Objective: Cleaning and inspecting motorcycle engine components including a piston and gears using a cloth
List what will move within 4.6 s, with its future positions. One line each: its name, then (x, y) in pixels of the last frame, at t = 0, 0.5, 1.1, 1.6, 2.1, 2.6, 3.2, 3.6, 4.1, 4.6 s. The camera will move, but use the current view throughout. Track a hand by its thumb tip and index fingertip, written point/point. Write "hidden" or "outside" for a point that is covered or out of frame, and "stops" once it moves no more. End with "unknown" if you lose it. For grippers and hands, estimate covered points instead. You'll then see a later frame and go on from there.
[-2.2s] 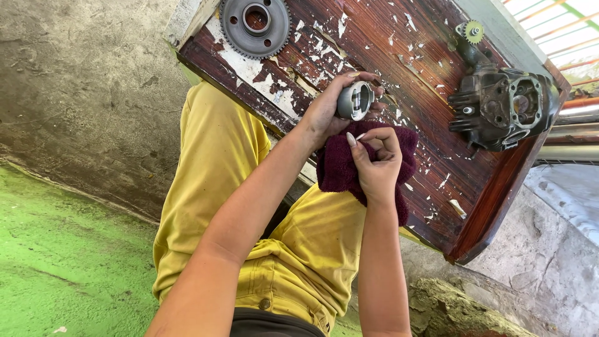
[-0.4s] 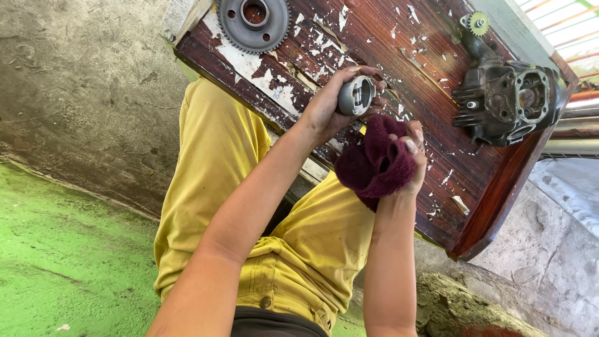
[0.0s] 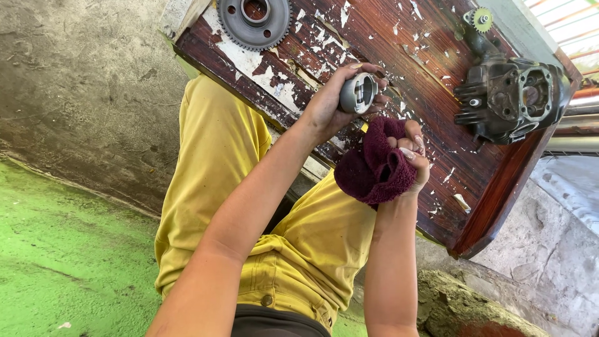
silver metal piston: (358, 94) (358, 94) (358, 99) (364, 108) stops
maroon cloth: (376, 164) (379, 166) (391, 176) (393, 172) (391, 164) (389, 165) (398, 162) (390, 169) (390, 167) (384, 158)
left hand: (356, 67)/(377, 68) (355, 66)/(377, 69) (353, 78)/(375, 78) (361, 89)/(378, 92) (358, 84)/(378, 88) stops
right hand: (406, 154)/(420, 144) (421, 160)/(427, 162) (425, 177)/(438, 172) (418, 180)/(430, 162) (410, 178)/(427, 158) (414, 178)/(425, 159) (445, 164)/(432, 155) (451, 170)/(428, 160) (446, 156)/(425, 155) (429, 152)/(404, 156)

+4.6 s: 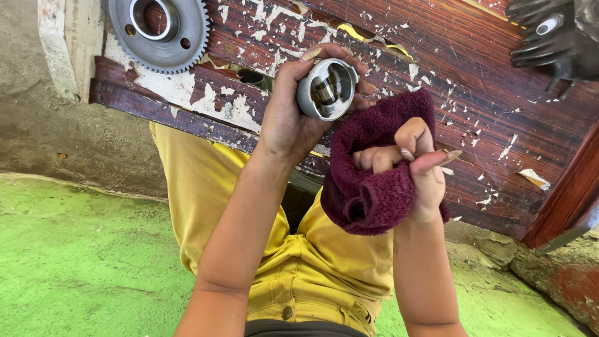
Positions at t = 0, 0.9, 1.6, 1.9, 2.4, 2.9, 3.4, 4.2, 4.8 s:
silver metal piston: (327, 89) (330, 90) (304, 63) (304, 42) (331, 53) (350, 97) (341, 99) (333, 100) (327, 84)
maroon cloth: (377, 167) (381, 150) (437, 177) (436, 176) (419, 172) (436, 207) (419, 190) (426, 195) (415, 169)
left hand: (308, 61)/(343, 57) (321, 58)/(354, 57) (292, 37)/(319, 32) (293, 35)/(323, 29) (336, 71)/(328, 10) (363, 93)/(350, 53) (353, 88)/(367, 78) (330, 82)/(372, 54) (322, 69)/(360, 48)
right hand: (445, 156)/(410, 155) (429, 117)/(428, 96) (324, 147)/(324, 115) (313, 166)/(366, 78) (301, 135)/(345, 49) (311, 191)/(342, 116) (304, 161)/(330, 94) (335, 164)/(386, 122) (324, 138)/(379, 75)

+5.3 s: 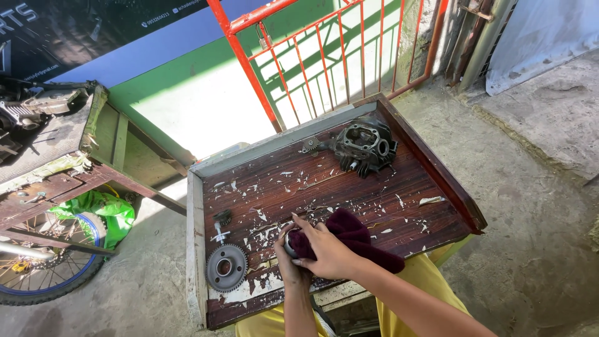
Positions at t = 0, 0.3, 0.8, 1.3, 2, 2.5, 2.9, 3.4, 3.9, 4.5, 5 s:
silver metal piston: (293, 243) (296, 240) (293, 240) (298, 239) (297, 239) (297, 236) (304, 221) (305, 222) (303, 221) (301, 223) (297, 225)
left hand: (285, 235)/(297, 222) (283, 235)/(294, 222) (283, 233)/(293, 220) (290, 233)/(297, 219) (297, 235)/(293, 216) (292, 236)/(293, 217) (301, 239)/(292, 215) (302, 233)/(295, 218) (302, 231)/(295, 221) (299, 229)/(294, 221) (295, 229)/(289, 220)
right hand: (301, 262)/(293, 213) (301, 258)/(292, 206) (295, 257)/(294, 214) (300, 258)/(308, 224) (301, 254)/(306, 211) (305, 254)/(305, 222) (312, 238)/(312, 214) (315, 241)/(319, 212) stops

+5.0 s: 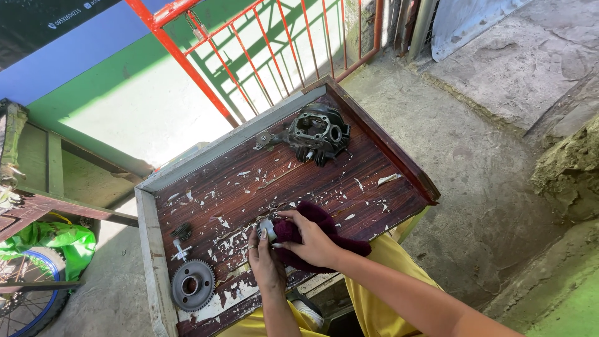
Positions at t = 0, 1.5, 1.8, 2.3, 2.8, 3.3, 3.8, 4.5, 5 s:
silver metal piston: (266, 230) (278, 224) (280, 226) (279, 227) (278, 226) (278, 226) (277, 221) stops
left hand: (264, 236)/(258, 226) (269, 232)/(265, 221) (256, 234)/(266, 216) (271, 232)/(265, 218) (273, 230)/(261, 218) (270, 228)/(266, 217) (287, 228)/(268, 217) (297, 231)/(265, 214) (294, 229)/(265, 217)
right hand: (286, 246)/(279, 212) (289, 244)/(287, 211) (288, 242)/(289, 211) (281, 244)/(285, 213) (283, 240)/(285, 212) (284, 240)/(285, 212) (288, 231)/(291, 207) (293, 219)/(296, 202) (291, 223)/(295, 204)

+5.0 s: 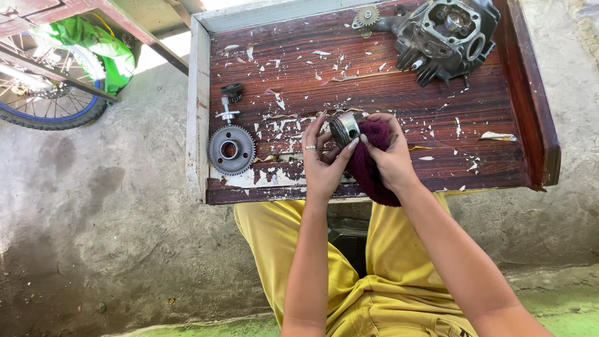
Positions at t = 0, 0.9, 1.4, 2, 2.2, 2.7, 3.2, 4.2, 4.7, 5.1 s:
silver metal piston: (344, 129) (340, 131) (338, 131) (335, 134) (335, 134) (334, 131) (330, 133) (325, 151) (326, 153) (330, 149)
left hand: (356, 145)/(327, 118) (356, 151)/(327, 128) (350, 149)/(325, 123) (351, 151)/(319, 133) (353, 151)/(318, 134) (341, 148)/(322, 126) (333, 144)/(319, 129) (304, 141)/(319, 121) (307, 142)/(316, 120) (323, 139)/(327, 127)
right hand: (356, 137)/(368, 117) (352, 139)/(366, 117) (351, 140)/(364, 118) (349, 139)/(364, 117) (350, 140)/(364, 118) (353, 146)/(362, 117) (344, 153)/(349, 123) (360, 140)/(354, 111) (341, 157)/(349, 129) (348, 150)/(359, 132)

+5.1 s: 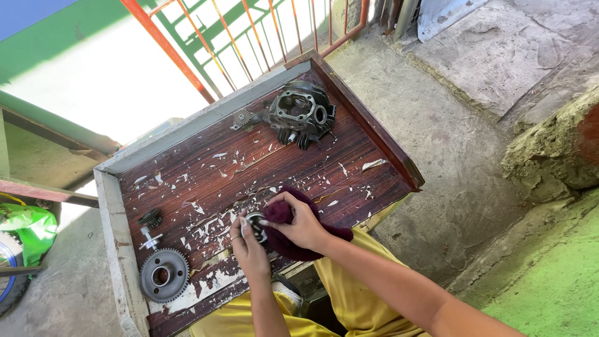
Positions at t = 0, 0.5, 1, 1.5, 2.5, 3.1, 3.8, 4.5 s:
silver metal piston: (256, 227) (246, 236) (253, 225) (258, 219) (258, 220) (258, 221) (257, 212) (231, 223)
maroon cloth: (298, 225) (293, 231) (298, 227) (297, 225) (292, 224) (295, 226) (290, 220) (285, 219)
left hand: (245, 223)/(247, 210) (224, 234)/(238, 217) (268, 226)/(234, 209) (271, 223)/(250, 211) (262, 228)/(251, 211) (261, 229)/(254, 211) (273, 222)/(249, 206) (249, 223)/(223, 218)
right hand: (268, 224)/(271, 206) (267, 236)/(259, 217) (269, 219)/(266, 207) (271, 207)/(265, 191) (270, 207)/(263, 194) (267, 240)/(259, 199) (268, 204)/(264, 191) (276, 200)/(268, 187)

